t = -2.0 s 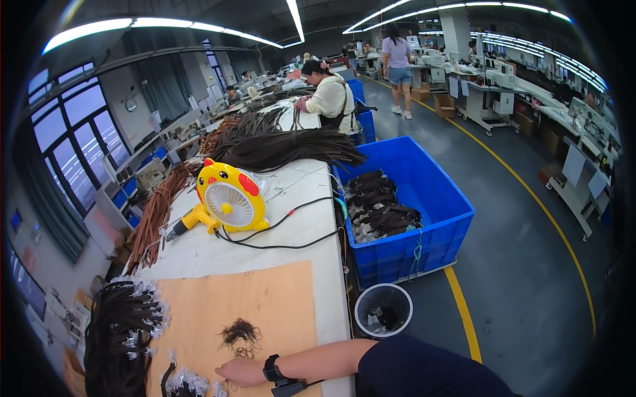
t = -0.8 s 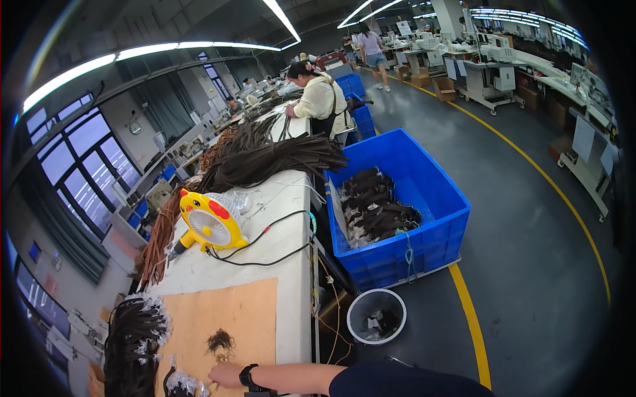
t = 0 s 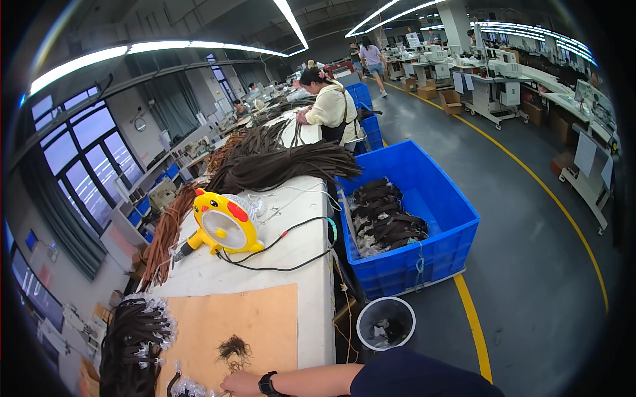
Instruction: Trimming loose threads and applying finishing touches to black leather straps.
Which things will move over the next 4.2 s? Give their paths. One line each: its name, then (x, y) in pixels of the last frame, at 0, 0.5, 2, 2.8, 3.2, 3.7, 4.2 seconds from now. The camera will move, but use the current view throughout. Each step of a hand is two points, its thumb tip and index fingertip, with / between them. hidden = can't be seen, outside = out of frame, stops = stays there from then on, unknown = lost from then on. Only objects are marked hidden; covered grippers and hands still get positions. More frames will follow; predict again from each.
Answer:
small metal thread snips: hidden (238, 387) (229, 390) outside stops
right hand: (230, 391)/(231, 389) (240, 387)/(238, 385) (229, 394)/(217, 389) outside outside outside outside

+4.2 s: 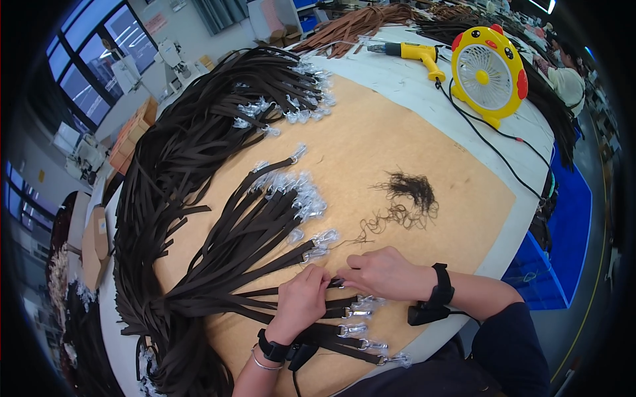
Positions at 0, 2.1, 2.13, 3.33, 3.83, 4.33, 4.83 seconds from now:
left hand: (328, 283)/(327, 278) (322, 288)/(321, 283) (323, 287)/(322, 283) (313, 291)/(313, 276) (336, 300)/(325, 285) (326, 290)/(323, 289) (328, 286)/(324, 287)

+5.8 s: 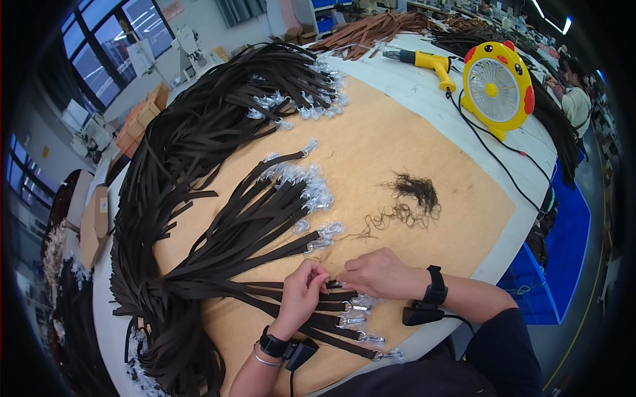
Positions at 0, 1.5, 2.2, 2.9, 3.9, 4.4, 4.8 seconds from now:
small metal thread snips: (335, 283) (326, 228) (333, 242) (340, 256) (321, 275) (329, 272) (335, 270)
black leather strap with clasp: (291, 251) hidden hidden (314, 272) (308, 278) (314, 274) (319, 271)
left hand: (325, 274)/(323, 275) (287, 249)/(279, 244) (311, 269)/(311, 270) (314, 276)/(311, 259) (311, 279)/(308, 278) (315, 275)/(315, 274) (307, 274)/(306, 270)
right hand: (348, 289)/(346, 281) (333, 237)/(339, 236) (327, 266)/(325, 260) (346, 264)/(343, 253) (331, 281)/(329, 274) (332, 279)/(333, 272) (346, 275)/(336, 265)

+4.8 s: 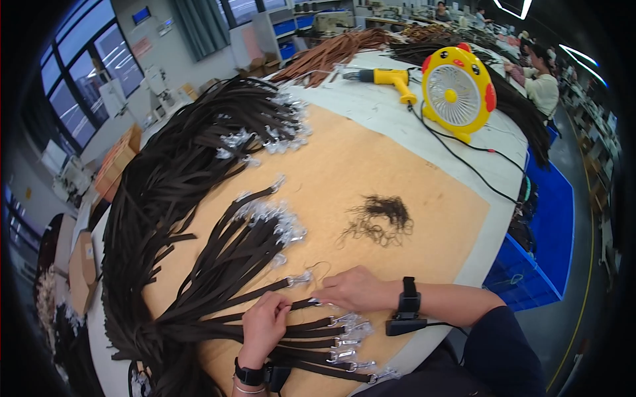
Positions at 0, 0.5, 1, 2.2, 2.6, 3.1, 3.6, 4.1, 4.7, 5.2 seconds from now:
left hand: (288, 309)/(286, 305) (301, 312)/(297, 308) (298, 307)/(296, 305) (309, 318)/(301, 310) (310, 315)/(306, 305) (311, 309)/(307, 304) (305, 307)/(302, 307) (304, 306)/(301, 307) (302, 305)/(298, 309) (291, 299)/(291, 288)
right hand: (325, 305)/(314, 296) (322, 311)/(314, 304) (320, 310)/(311, 302) (319, 315)/(320, 305) (313, 310)/(319, 304) (308, 300)/(307, 292) (324, 314)/(321, 304) (323, 314)/(325, 307) (319, 316)/(316, 307) (321, 305)/(319, 299)

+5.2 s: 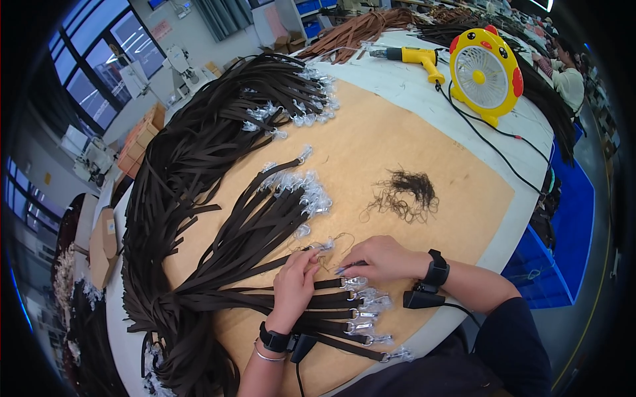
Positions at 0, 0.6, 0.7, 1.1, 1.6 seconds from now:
small metal thread snips: (350, 266) (336, 278) stops
left hand: (317, 267)/(319, 255) (323, 281)/(325, 278) (323, 281)/(324, 278) (320, 277)/(323, 273) (311, 275)/(313, 265)
right hand: (347, 275)/(345, 269) (345, 286)/(345, 276) stops

